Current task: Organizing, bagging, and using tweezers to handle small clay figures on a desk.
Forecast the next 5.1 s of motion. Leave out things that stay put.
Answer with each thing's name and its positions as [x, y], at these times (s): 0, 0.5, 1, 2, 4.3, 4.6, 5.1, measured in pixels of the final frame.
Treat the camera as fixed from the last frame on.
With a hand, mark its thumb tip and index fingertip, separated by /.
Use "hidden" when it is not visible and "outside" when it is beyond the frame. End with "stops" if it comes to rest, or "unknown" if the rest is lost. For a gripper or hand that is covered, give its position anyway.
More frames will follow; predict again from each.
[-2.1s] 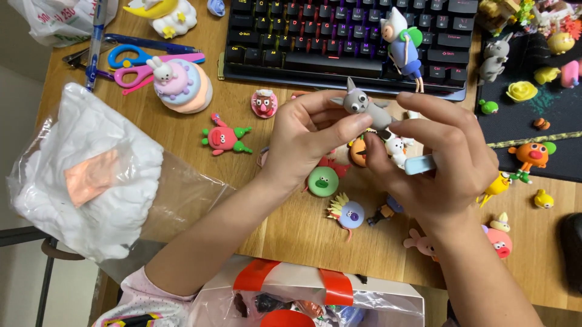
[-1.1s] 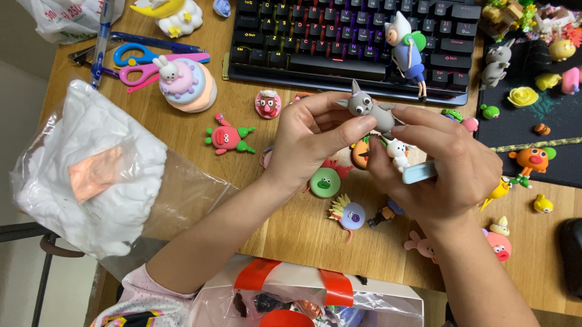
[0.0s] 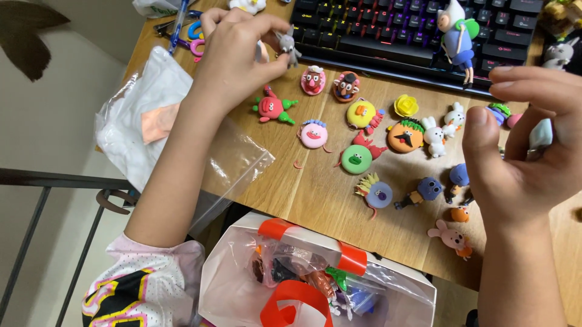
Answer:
grey clay animal figure: [287, 45] [295, 56] [295, 54] stops
light blue tweezers: [541, 134] [534, 136] [526, 136] [571, 129] hidden hidden [445, 138]
red clay figure with green antennae: [271, 108] [271, 108] [271, 108] [271, 108] [271, 114] [284, 109] [374, 132]
left hand: [286, 58]/[290, 32] [294, 66]/[294, 48] [295, 64]/[293, 43] [417, 271]/[427, 309] [252, 119]/[237, 77] [263, 122]/[235, 75] [346, 143]/[334, 91]
right hand: [485, 100]/[501, 94] [478, 103]/[490, 101] [469, 102]/[479, 107] [523, 88]/[520, 91] [489, 92]/[471, 97] [469, 99]/[456, 103] [397, 141]/[400, 116]

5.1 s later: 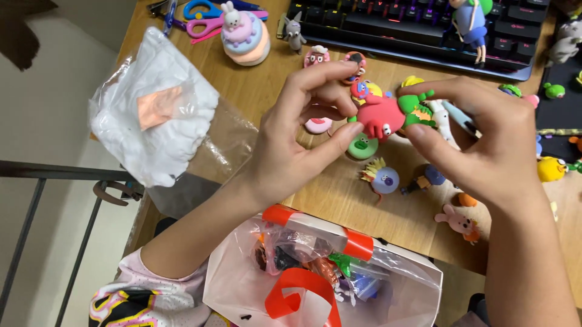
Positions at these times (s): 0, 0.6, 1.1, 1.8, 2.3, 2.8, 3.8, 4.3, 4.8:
light blue tweezers: [459, 118] [461, 121] [490, 102] [503, 90] [497, 93] [508, 88] [522, 88] [522, 89] [512, 94]
red clay figure with green antennae: [382, 115] [394, 118] [421, 98] [435, 80] [430, 84] [441, 76] [456, 75] [453, 76] [441, 81]
pink potato-head clay figure with white hat: [316, 58] [316, 58] [316, 58] [317, 62] [290, 71] [284, 76] stops
brown potato-head clay figure with black hat: [355, 65] [355, 65] [355, 65] [355, 65] [355, 65] [355, 65] [356, 69] [318, 57] [277, 105]
left hand: [357, 125]/[347, 69] [335, 120]/[325, 79] [306, 79]/[305, 52] [320, 81]/[306, 54] [295, 88]/[278, 69] [281, 85]/[263, 77] [348, 87]/[359, 39] [317, 78]/[316, 26] [279, 124]/[270, 89]
right hand: [409, 123]/[412, 97] [409, 125]/[411, 112] [439, 103]/[451, 102] [452, 89]/[459, 90] [447, 91]/[450, 87] [457, 86]/[462, 90] [466, 83]/[477, 92] [468, 85]/[475, 86] [459, 94]/[481, 75]

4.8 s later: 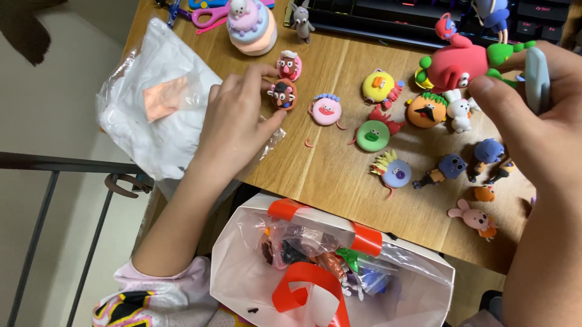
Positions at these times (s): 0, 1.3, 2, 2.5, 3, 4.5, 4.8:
light blue tweezers: [537, 79] [366, 11] [358, 9] [356, 5] hidden [352, 65] [356, 63]
red clay figure with green antennae: [458, 66] [346, 38] [343, 39] [342, 36] stops
right hand: [478, 80]/[502, 60] [358, 38]/[382, 29] [350, 34]/[368, 25] [352, 31]/[373, 21] unknown

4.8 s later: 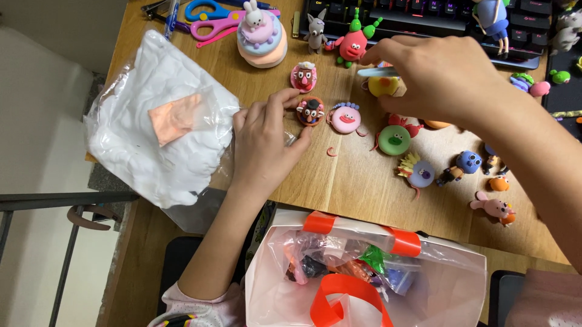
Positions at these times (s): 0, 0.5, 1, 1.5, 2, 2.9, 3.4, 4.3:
light blue tweezers: [376, 72] [390, 66] [387, 69] [353, 100] [342, 83] [385, 71] [385, 74] [378, 88]
pink round clay face with blue hair: [346, 119] [346, 119] [346, 119] [346, 118] [345, 102] [343, 93] stops
yellow round clay duck face: [384, 84] [384, 84] [384, 84] hidden hidden [382, 87] [386, 89] [377, 102]
right hand: [388, 99]/[371, 57] [388, 103]/[390, 56] [384, 107]/[399, 63] [346, 141]/[367, 92] [346, 119]/[367, 77] [376, 107]/[407, 70] [384, 105]/[388, 69] [378, 116]/[377, 85]

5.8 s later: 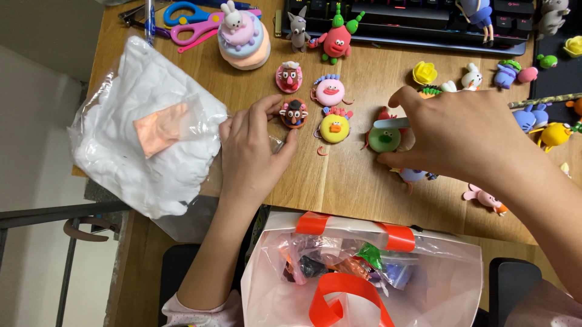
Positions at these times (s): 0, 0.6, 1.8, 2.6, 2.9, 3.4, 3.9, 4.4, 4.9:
light blue tweezers: [392, 124] [385, 112] [452, 166] [390, 63] [390, 67] [367, 61] stops
green round clay face with red hair: [385, 138] [379, 128] stops
blue round clay face with yellow hair: [412, 174] [412, 174] [414, 165] [371, 78] stops
right hand: [384, 160]/[407, 102] [379, 154]/[396, 99] [429, 182]/[442, 152] [368, 87]/[407, 75] [363, 88]/[408, 79] [376, 69]/[366, 50] [376, 61]/[368, 51] [378, 66]/[363, 51] [364, 73]/[368, 52]

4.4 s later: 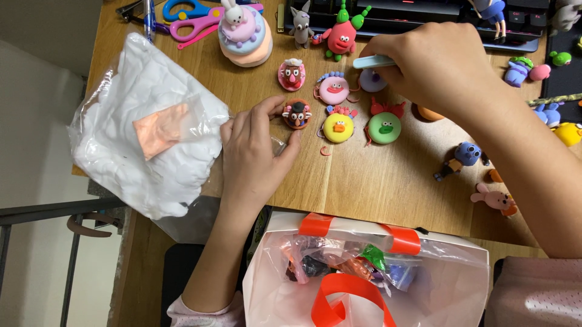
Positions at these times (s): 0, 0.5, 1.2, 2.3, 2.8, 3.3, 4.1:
light blue tweezers: [374, 62] [372, 59] [404, 29] [424, 156] [446, 187] [429, 181] [414, 182]
green round clay face with red hair: [385, 128] [385, 128] [385, 128] [385, 128] [385, 128] [385, 128] [397, 133]
left hand: [293, 133]/[281, 101] [294, 134]/[281, 100] [294, 134]/[282, 100] [299, 134]/[286, 102] [296, 133]/[282, 101] [319, 137]/[318, 122] [411, 141]/[429, 119]
right hand: [384, 65]/[369, 49] [370, 72]/[373, 50] [390, 45]/[397, 51] [414, 168]/[436, 179] [433, 189]/[439, 179] [421, 183]/[419, 171] [415, 184]/[417, 172]

